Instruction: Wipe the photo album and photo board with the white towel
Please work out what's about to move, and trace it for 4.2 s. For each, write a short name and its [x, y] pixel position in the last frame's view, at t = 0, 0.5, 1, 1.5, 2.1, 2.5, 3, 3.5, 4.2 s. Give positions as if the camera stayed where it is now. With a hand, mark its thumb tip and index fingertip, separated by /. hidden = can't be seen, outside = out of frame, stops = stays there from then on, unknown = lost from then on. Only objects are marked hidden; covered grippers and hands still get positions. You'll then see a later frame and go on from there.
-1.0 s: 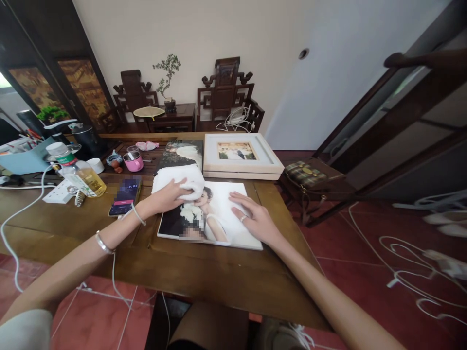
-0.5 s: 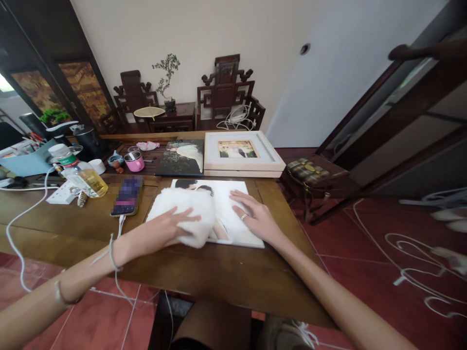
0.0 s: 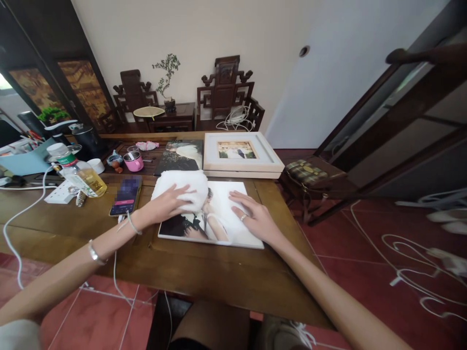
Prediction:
white towel: [181, 190] [183, 210] [176, 205] [180, 196] [176, 243] [181, 188] [188, 234] [190, 185] [199, 193]
left hand: [186, 211]/[194, 207] [190, 237]/[200, 236] [182, 230]/[192, 227] [183, 215]/[191, 215] [177, 276]/[182, 276] [184, 205]/[190, 204] [195, 267]/[201, 264] [204, 204]/[210, 200] [214, 215]/[220, 209]

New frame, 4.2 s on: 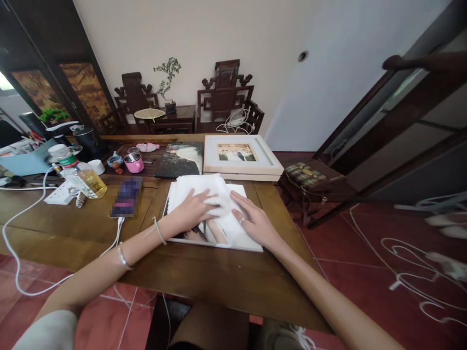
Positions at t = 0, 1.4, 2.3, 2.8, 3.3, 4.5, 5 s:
white towel: [199, 194] [208, 238] [202, 185] [229, 183] [190, 197] [192, 223] [181, 214]
left hand: [214, 217]/[219, 211] [209, 263]/[229, 264] [204, 198]/[210, 205] [240, 195]/[243, 198] [190, 218]/[209, 217] [181, 246]/[210, 252] [174, 234]/[198, 238]

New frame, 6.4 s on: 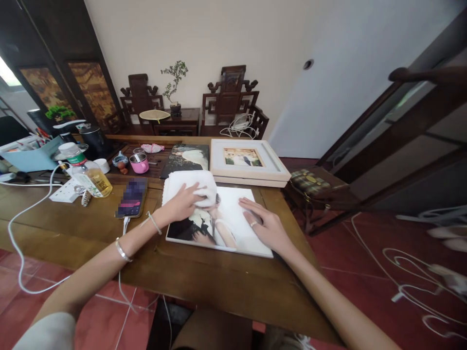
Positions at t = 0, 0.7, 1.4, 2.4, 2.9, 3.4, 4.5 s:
white towel: [190, 188] [187, 195] [190, 210] [191, 189] [199, 234] [198, 208] [213, 232]
left hand: [188, 204]/[209, 201] [179, 209]/[198, 213] [180, 224]/[204, 230] [187, 205]/[207, 205] [193, 260]/[216, 262] [195, 229]/[217, 230] [214, 258]/[235, 255]

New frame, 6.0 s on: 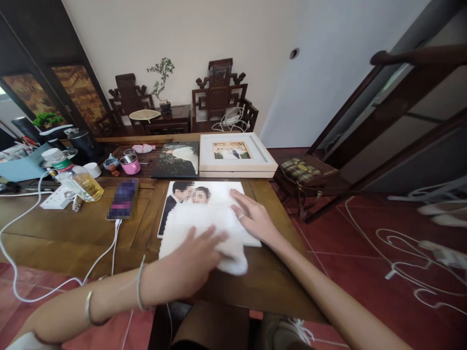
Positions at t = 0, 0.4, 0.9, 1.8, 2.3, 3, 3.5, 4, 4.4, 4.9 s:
white towel: [204, 236] [221, 180] [181, 185] [179, 187] [182, 241] [175, 221] [177, 186] [188, 238] [194, 190] [200, 222]
left hand: [203, 265]/[223, 260] [223, 191]/[234, 195] [178, 199]/[192, 204] [172, 206]/[195, 203] [165, 273]/[197, 275] [163, 245]/[193, 245] [172, 201]/[193, 201] [177, 268]/[205, 269] [204, 205]/[216, 200] [207, 248]/[220, 244]

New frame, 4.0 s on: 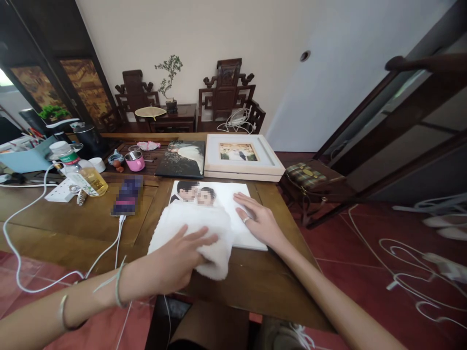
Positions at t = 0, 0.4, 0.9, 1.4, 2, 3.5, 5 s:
white towel: [193, 237] [199, 189] [204, 222] [204, 209] [229, 216] [176, 214] [186, 182]
left hand: [181, 266]/[208, 269] [208, 205]/[221, 201] [212, 248]/[224, 245] [215, 235]/[226, 230] [241, 243]/[244, 242] [181, 237]/[196, 238] [189, 194]/[200, 197]
right hand: [237, 209]/[230, 198] [238, 209]/[231, 198] [238, 209]/[230, 198] [238, 209]/[230, 199] [256, 196]/[245, 189] [237, 210]/[230, 202] [236, 210]/[230, 201]

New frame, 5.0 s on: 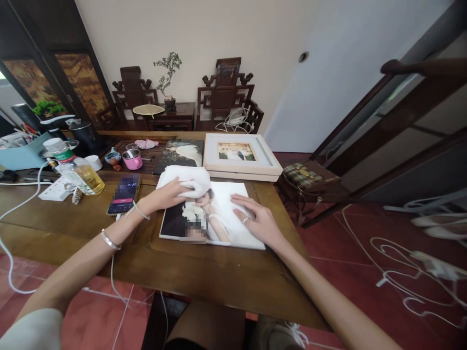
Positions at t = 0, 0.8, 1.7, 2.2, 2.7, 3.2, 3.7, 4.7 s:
white towel: [184, 181] [190, 185] [198, 190] [202, 212] [203, 200] [207, 200] [206, 226] [178, 183]
left hand: [187, 193]/[198, 196] [202, 203]/[210, 204] [211, 211]/[218, 203] [213, 239]/[224, 234] [215, 224]/[224, 219] [224, 220]/[230, 213] [216, 251]/[224, 247] [185, 199]/[192, 200]
right hand: [235, 210]/[228, 201] [235, 209]/[228, 201] [235, 209]/[229, 201] [236, 210]/[228, 200] [236, 210]/[228, 200] [242, 201]/[234, 193] [238, 205]/[231, 196] [232, 210]/[227, 198]

